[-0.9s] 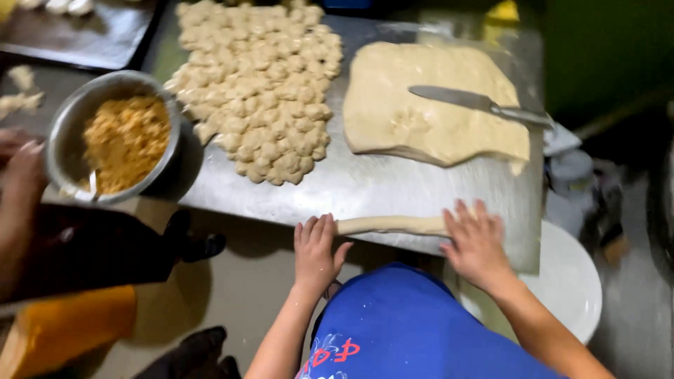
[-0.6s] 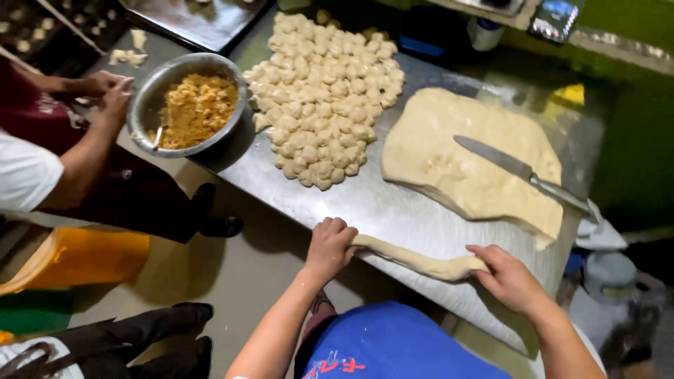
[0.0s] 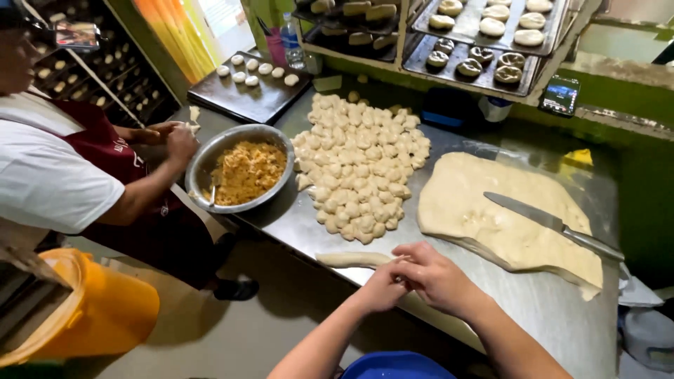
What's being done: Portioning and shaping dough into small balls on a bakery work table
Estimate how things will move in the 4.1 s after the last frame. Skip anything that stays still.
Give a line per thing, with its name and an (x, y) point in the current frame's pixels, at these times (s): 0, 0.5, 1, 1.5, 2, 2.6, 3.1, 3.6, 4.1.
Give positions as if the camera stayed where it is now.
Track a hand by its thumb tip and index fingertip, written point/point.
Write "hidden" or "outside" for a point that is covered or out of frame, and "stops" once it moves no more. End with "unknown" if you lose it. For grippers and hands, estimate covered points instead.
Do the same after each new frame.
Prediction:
rolled dough rope: (363, 260) (347, 259) (349, 255) (338, 257) (341, 257) (368, 258) (332, 258) (348, 256) (328, 254)
left hand: (407, 285)/(417, 277) (410, 255)/(407, 258) (399, 238)/(396, 245) (394, 246)/(383, 210) (401, 235)/(401, 246) (378, 231)/(358, 198) (372, 231)/(376, 234) (371, 227)/(349, 203) (364, 224)/(358, 225)
right hand: (403, 275)/(393, 268) (397, 246)/(404, 232) (410, 248)/(419, 258) (385, 234)/(382, 219) (390, 225)/(396, 237) (373, 208)/(375, 204) (367, 217)/(372, 228) (369, 182)/(372, 168) (353, 205)/(351, 213)

